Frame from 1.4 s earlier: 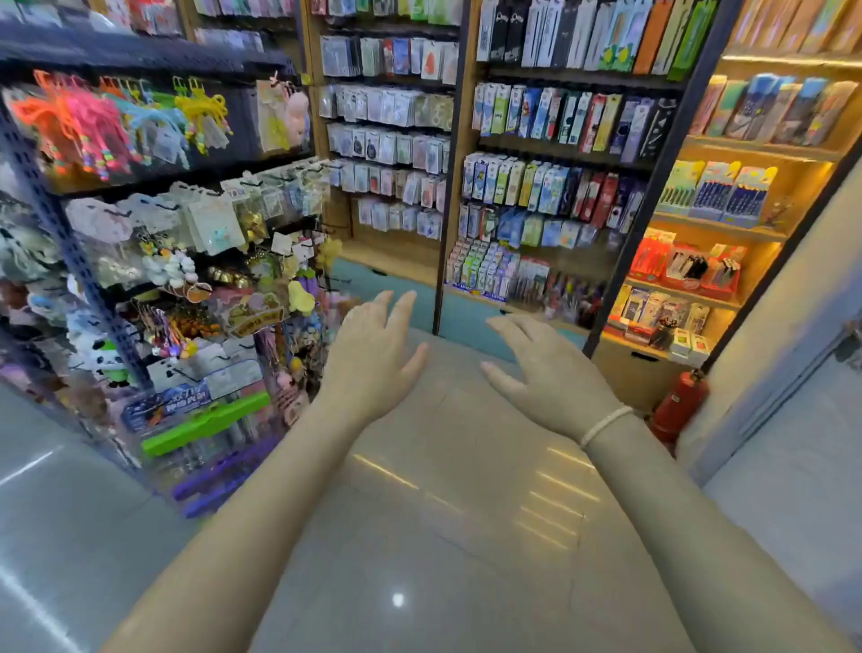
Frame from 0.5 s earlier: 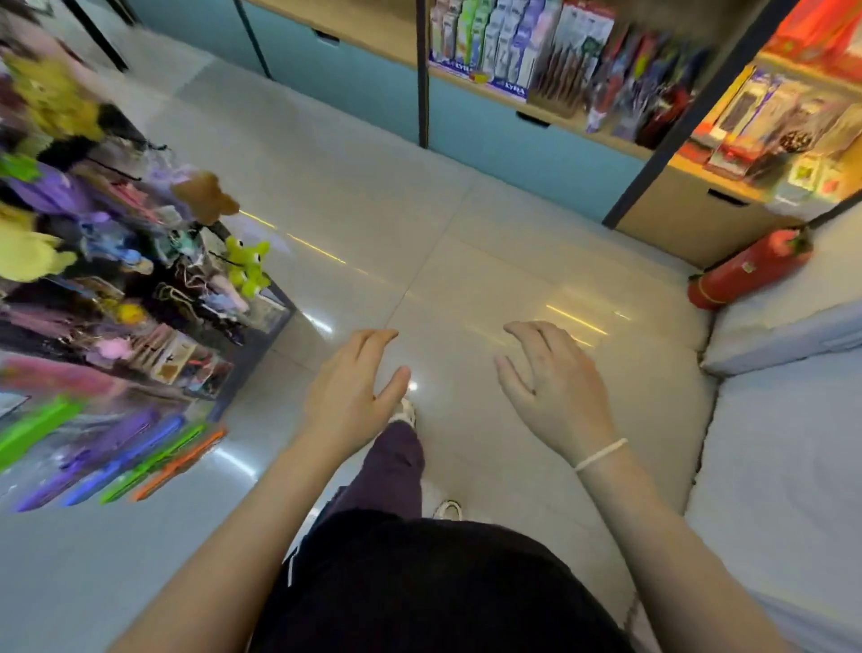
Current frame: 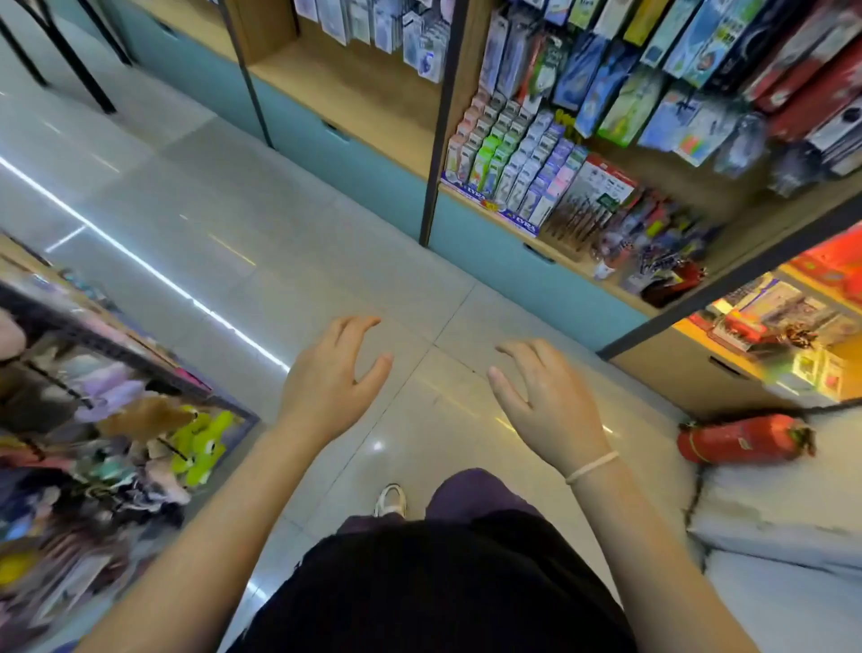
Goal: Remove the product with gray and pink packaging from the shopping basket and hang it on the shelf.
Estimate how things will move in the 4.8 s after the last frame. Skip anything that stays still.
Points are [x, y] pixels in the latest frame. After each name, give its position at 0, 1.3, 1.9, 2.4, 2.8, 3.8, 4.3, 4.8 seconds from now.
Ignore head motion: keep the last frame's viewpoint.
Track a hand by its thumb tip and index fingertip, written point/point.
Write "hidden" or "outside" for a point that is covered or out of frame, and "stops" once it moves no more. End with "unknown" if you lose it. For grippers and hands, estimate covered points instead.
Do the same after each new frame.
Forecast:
left hand: [388, 354]/[373, 330] outside outside outside outside outside outside outside
right hand: [492, 368]/[497, 351] outside outside outside outside outside outside outside

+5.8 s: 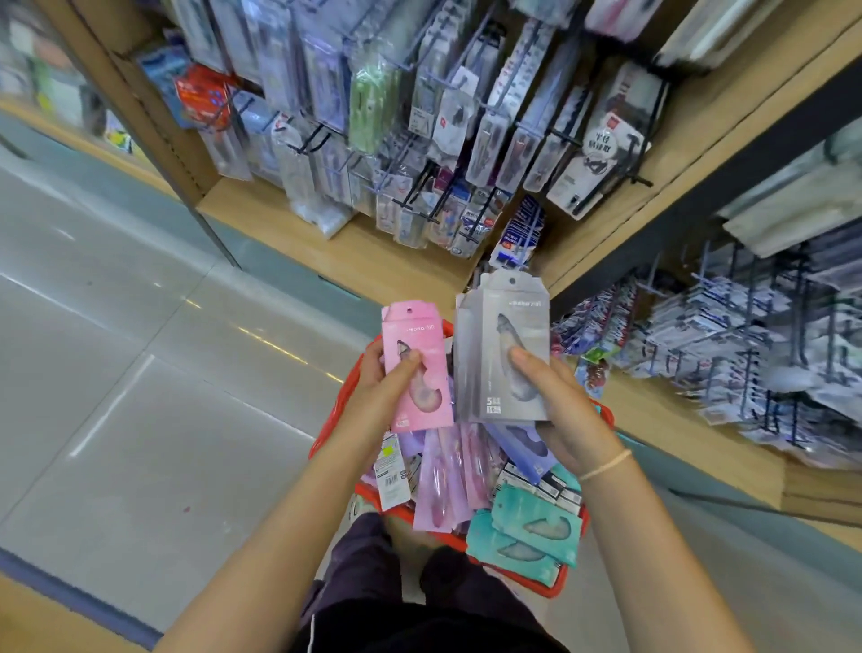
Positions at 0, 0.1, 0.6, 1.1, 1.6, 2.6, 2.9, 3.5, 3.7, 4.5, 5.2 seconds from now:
gray correction tape pack: [513, 347] [537, 354] outside outside outside hidden hidden hidden hidden hidden hidden
pink correction tape pack: [418, 366] [443, 352] [795, 415] outside outside hidden hidden hidden hidden hidden hidden
left hand: [414, 353]/[409, 342] [453, 332]/[432, 316] outside/[800, 323] outside outside unknown
right hand: [512, 358]/[495, 343] [530, 365]/[515, 349] outside outside outside unknown

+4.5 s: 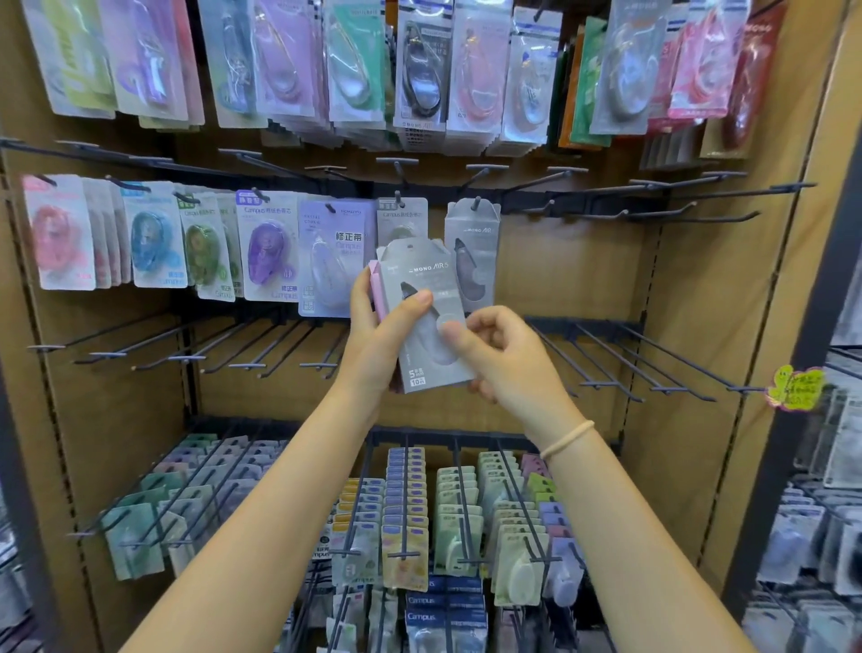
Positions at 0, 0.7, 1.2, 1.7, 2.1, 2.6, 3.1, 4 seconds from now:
gray correction tape pack: [428, 316] [485, 262] [476, 258] [478, 249] [478, 249] hidden hidden hidden
gray correction tape pack: hidden [405, 315] [394, 315] [420, 313] [446, 289] [479, 257] [474, 258] [471, 256]
pink correction tape pack: [377, 294] [358, 280] [368, 287] [378, 293] [399, 282] [392, 308] [390, 307] [405, 305]
left hand: [433, 297]/[392, 270] [409, 292]/[366, 266] [392, 289]/[362, 271] [427, 292]/[394, 267] [437, 263]/[429, 277] [383, 292]/[380, 300] [381, 291]/[374, 294] [395, 287]/[391, 292]
right hand: [447, 322]/[462, 330] [481, 286]/[475, 291] [482, 273]/[480, 284] [475, 304]/[480, 325] [456, 318]/[462, 327] [484, 281]/[494, 284] [480, 278]/[492, 281] [480, 279]/[494, 254]

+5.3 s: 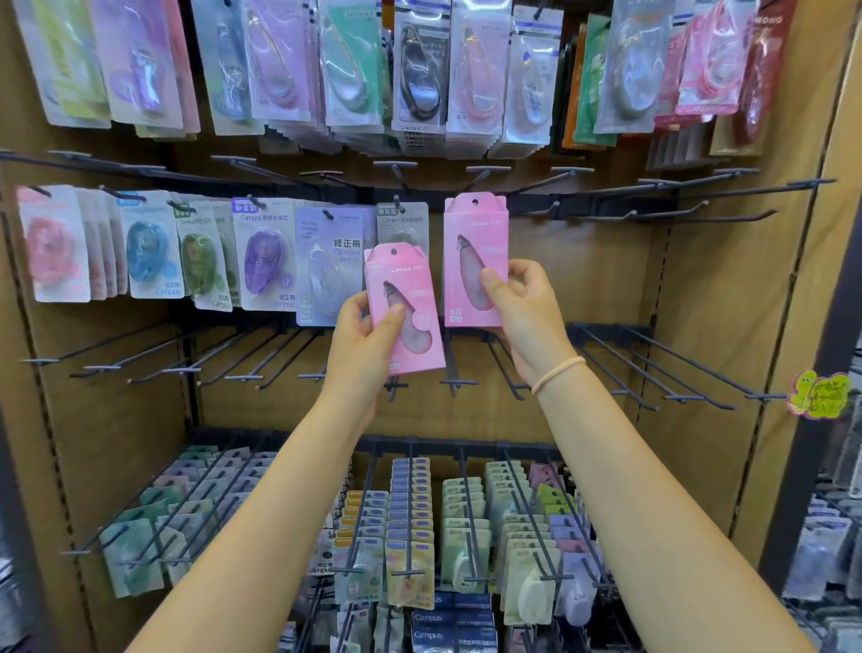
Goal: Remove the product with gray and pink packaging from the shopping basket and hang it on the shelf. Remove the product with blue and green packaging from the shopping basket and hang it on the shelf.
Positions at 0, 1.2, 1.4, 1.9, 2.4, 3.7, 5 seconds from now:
pink correction tape pack: [405, 308] [437, 286] [467, 271] [477, 263] [471, 263] hidden hidden
left hand: [396, 304]/[386, 292] [429, 291]/[425, 275] [462, 271]/[456, 258] [472, 257]/[461, 245] [448, 278]/[439, 250] outside outside
right hand: [483, 266]/[494, 266] [490, 274]/[491, 279] [486, 260]/[486, 257] [497, 249]/[499, 246] [482, 265]/[494, 251] outside outside

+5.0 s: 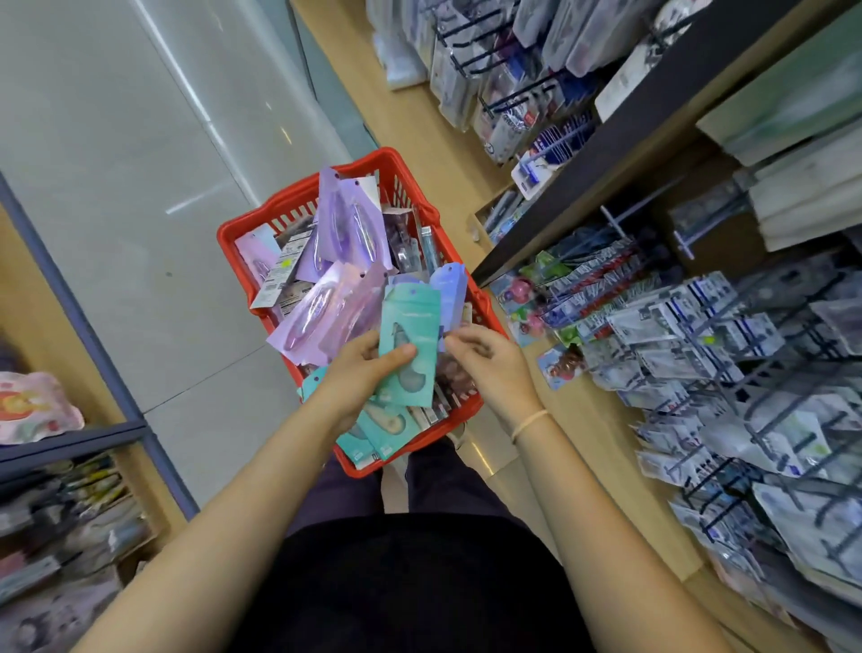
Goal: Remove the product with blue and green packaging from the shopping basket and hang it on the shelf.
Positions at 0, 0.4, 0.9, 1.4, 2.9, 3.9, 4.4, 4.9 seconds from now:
blue correction tape pack: [448, 296] [450, 303] [426, 298] [424, 321] [292, 465] [249, 501] outside outside
blue correction tape pack: [408, 280] [408, 280] [397, 326] [344, 356] hidden hidden hidden hidden
green correction tape pack: [408, 345] [351, 341] [353, 333] [344, 314] [279, 422] hidden hidden hidden
green correction tape packs: [377, 428] [377, 428] [377, 428] [377, 428] [342, 418] [341, 439] outside hidden
left hand: [411, 350]/[411, 342] [364, 345]/[355, 335] [377, 323]/[381, 320] [354, 346]/[351, 336] [307, 458]/[300, 434] [248, 518]/[322, 405] outside/[722, 591] outside
right hand: [449, 341]/[447, 336] [445, 315]/[461, 314] [422, 333]/[422, 324] [417, 328]/[436, 326] [349, 419]/[363, 406] [351, 416]/[356, 388] outside/[842, 624] outside

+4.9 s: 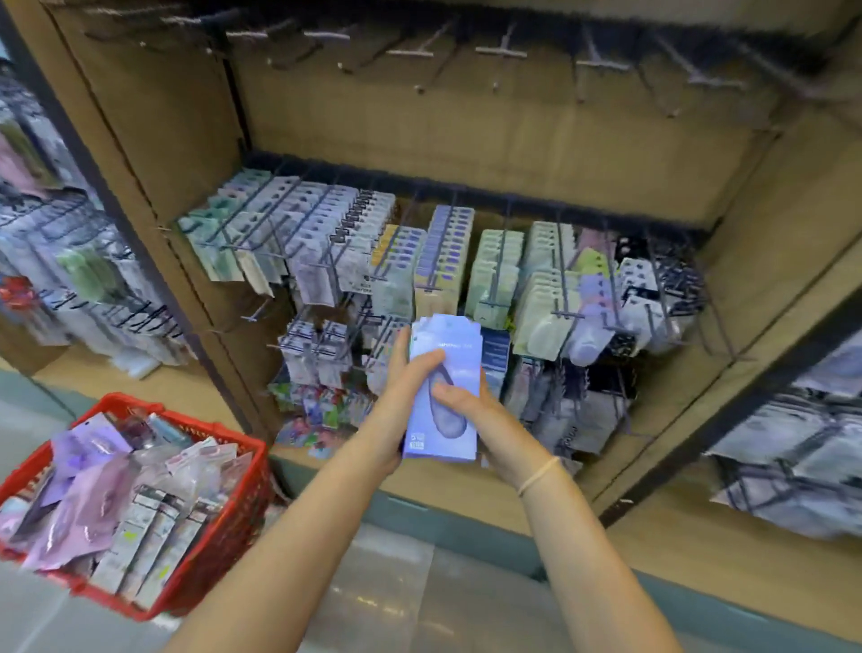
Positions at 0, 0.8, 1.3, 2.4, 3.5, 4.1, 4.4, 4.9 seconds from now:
blue correction tape pack: [443, 388] [565, 101] outside outside outside outside hidden hidden
blue correction tape pack: hidden [478, 99] outside outside outside outside outside outside
green correction tape packs: [249, 278] [439, 16] outside outside outside outside outside outside
left hand: [446, 352]/[432, 333] [498, 88]/[431, 1] outside outside outside outside outside outside
right hand: [428, 387]/[434, 352] [555, 81]/[549, 73] outside outside outside outside outside outside

